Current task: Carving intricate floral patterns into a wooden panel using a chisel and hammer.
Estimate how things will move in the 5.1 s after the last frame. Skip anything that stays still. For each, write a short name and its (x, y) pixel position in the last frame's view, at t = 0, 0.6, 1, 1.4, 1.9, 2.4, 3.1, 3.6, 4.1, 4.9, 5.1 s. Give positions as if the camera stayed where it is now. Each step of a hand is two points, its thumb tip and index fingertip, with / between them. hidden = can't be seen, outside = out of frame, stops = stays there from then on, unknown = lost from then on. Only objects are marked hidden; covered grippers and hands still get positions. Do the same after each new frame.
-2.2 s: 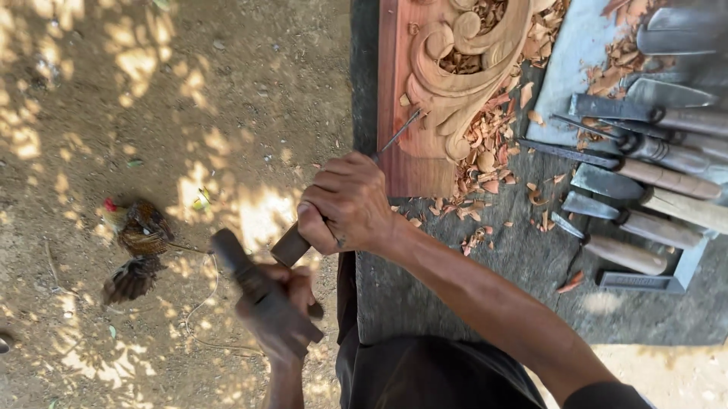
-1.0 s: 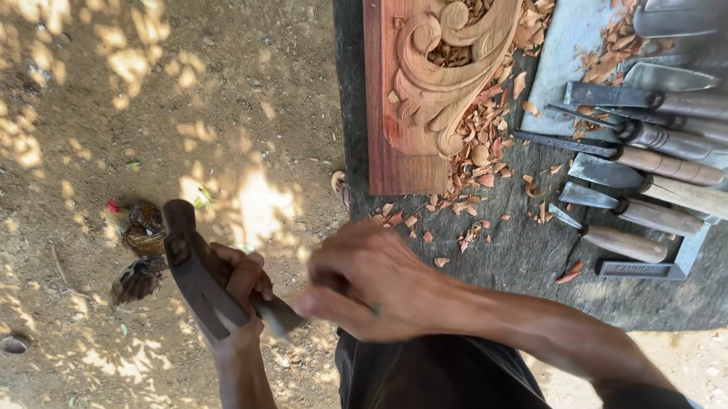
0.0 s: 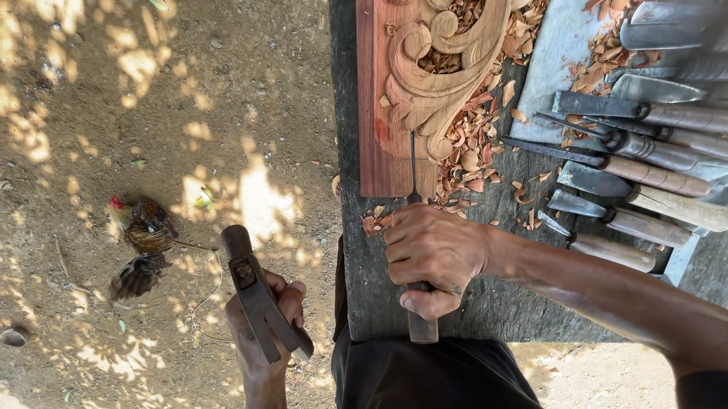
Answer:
claw hammer: (264, 304) (284, 323) (363, 356) (359, 315) (335, 307) (301, 290) (279, 262) (272, 300) (284, 308) (374, 324) (368, 330)
narrow chisel with wooden handle: (419, 248) (420, 242) (413, 228) (409, 222) (384, 212) (368, 198) (362, 178) (434, 286) (436, 248) (431, 233) (428, 223)
left hand: (297, 286)/(291, 296) (319, 309)/(309, 310) (389, 320)/(374, 320) (370, 294)/(363, 313) (351, 293)/(340, 304) (327, 270)/(318, 269) (305, 237)/(299, 245) (304, 282)/(299, 287) (320, 292)/(312, 297) (391, 302)/(384, 319) (390, 300)/(384, 312)
right hand: (412, 297)/(428, 270) (412, 291)/(426, 266) (399, 279)/(419, 259) (387, 263)/(407, 248) (359, 241)/(378, 235) (337, 215)/(348, 213) (319, 180)/(329, 179) (422, 318)/(435, 310) (429, 289)/(440, 276) (418, 277)/(430, 266) (413, 267)/(429, 257)

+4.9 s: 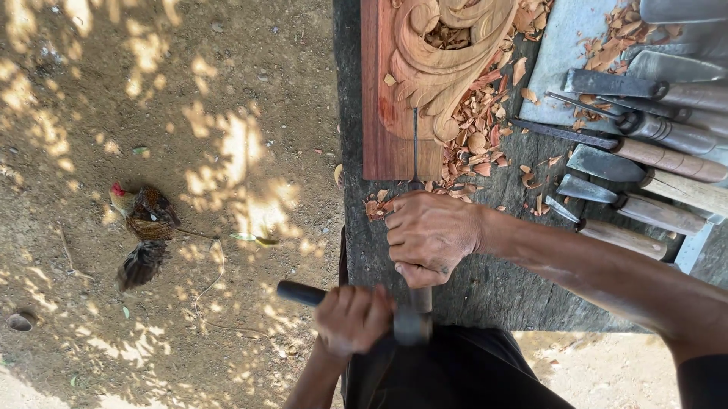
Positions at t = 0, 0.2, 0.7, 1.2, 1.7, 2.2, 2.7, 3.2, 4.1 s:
claw hammer: (364, 314) (357, 319) (356, 308) (328, 313) (291, 292) (283, 262) (274, 237) (269, 231) (203, 274)
narrow chisel with wooden handle: (419, 222) (415, 211) (409, 208) (387, 197) (355, 176) (344, 161) (353, 149) (365, 165) (316, 149)
left hand: (381, 292)/(374, 309) (379, 288)/(373, 301) (371, 278)/(363, 294) (358, 276)/(345, 287) (326, 259)/(312, 255) (311, 242)/(306, 247) (300, 227)/(297, 230) (283, 225)/(282, 241) (241, 255)/(226, 249)
right hand: (407, 266)/(418, 254) (401, 255)/(417, 244) (391, 246)/(406, 238) (366, 228)/(372, 221) (327, 202)/(339, 198) (317, 180)/(329, 181) (314, 158)/(323, 154) (307, 174)/(337, 183) (267, 182)/(276, 134)

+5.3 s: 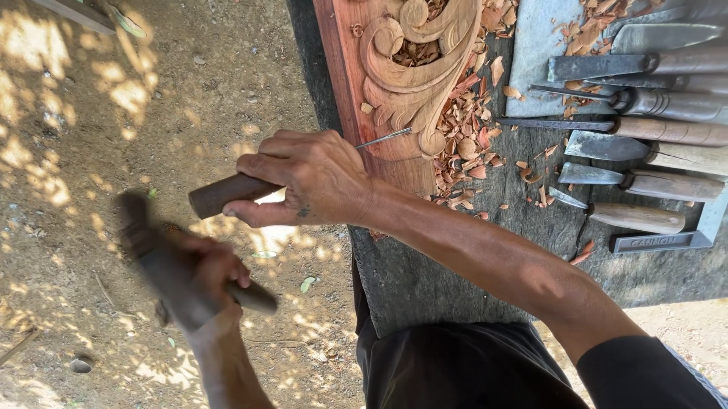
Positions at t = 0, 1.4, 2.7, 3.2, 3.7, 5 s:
claw hammer: (191, 273) (279, 308) (224, 323) (217, 322) (204, 253) (286, 304)
narrow chisel with wooden handle: (290, 173) (337, 202) (292, 187) (295, 179) (296, 164) (336, 191)
left hand: (196, 258)/(195, 262) (301, 282)/(297, 284) (261, 295)/(240, 294) (253, 296)/(237, 298) (229, 234)/(230, 252) (304, 269)/(304, 269)
right hand: (236, 213)/(244, 170) (306, 265)/(314, 230) (242, 234)/(246, 188) (243, 221)/(246, 175) (241, 204)/(251, 156) (296, 252)/(312, 222)

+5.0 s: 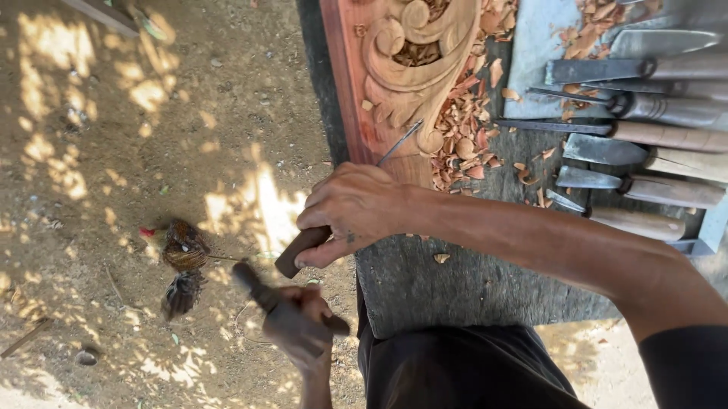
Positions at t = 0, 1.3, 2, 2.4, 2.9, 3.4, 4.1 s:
claw hammer: (290, 316) (322, 336) (146, 295) (144, 300) (113, 278) (81, 106) outside
narrow chisel with wooden handle: (344, 204) (432, 266) hidden hidden hidden outside (163, 196)
left hand: (308, 282)/(308, 281) (316, 312)/(313, 322) (162, 277)/(158, 283) (156, 291)/(162, 296) (142, 252)/(135, 261) (109, 98)/(117, 113) outside
right hand: (303, 264)/(319, 234) (393, 307)/(422, 236) unknown

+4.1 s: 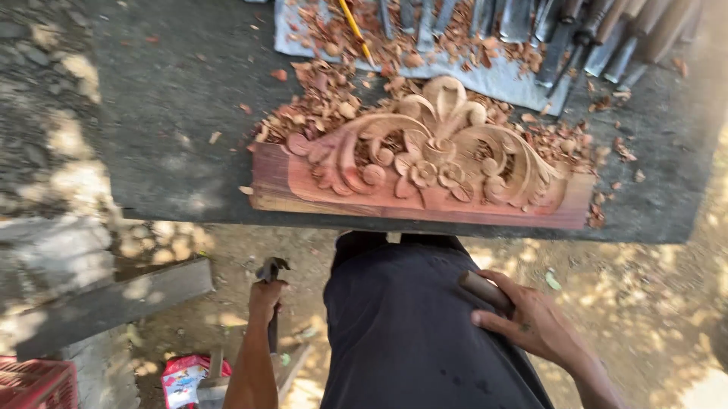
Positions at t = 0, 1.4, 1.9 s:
claw hammer: (272, 298) (183, 120) (200, 137)
narrow chisel with wooden handle: (495, 298) (489, 278) (500, 327)
yellow pencil: (355, 30) (355, 30) (378, 37)
left hand: (287, 285)/(288, 289) (204, 129)/(178, 120) (392, 39)/(378, 51)
right hand: (472, 317)/(482, 274) (494, 323)/(458, 260) (488, 349)/(483, 300)

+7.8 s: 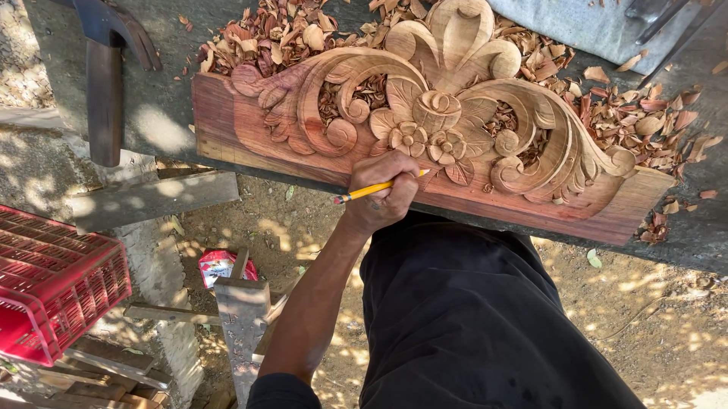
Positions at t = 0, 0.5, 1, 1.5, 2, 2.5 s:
claw hammer: (107, 77) (107, 77) (107, 77) (107, 77) (77, 158) (258, 381)
narrow chisel with wooden handle: hidden hidden hidden (499, 316) (353, 328) (352, 359)
yellow pencil: (381, 186) (317, 203) (216, 143) outside outside hidden
left hand: (406, 172)/(412, 176) (331, 198)/(338, 202) (251, 153)/(253, 159) (95, 3)/(76, 13) (114, 157)/(88, 146) (281, 351)/(272, 351)

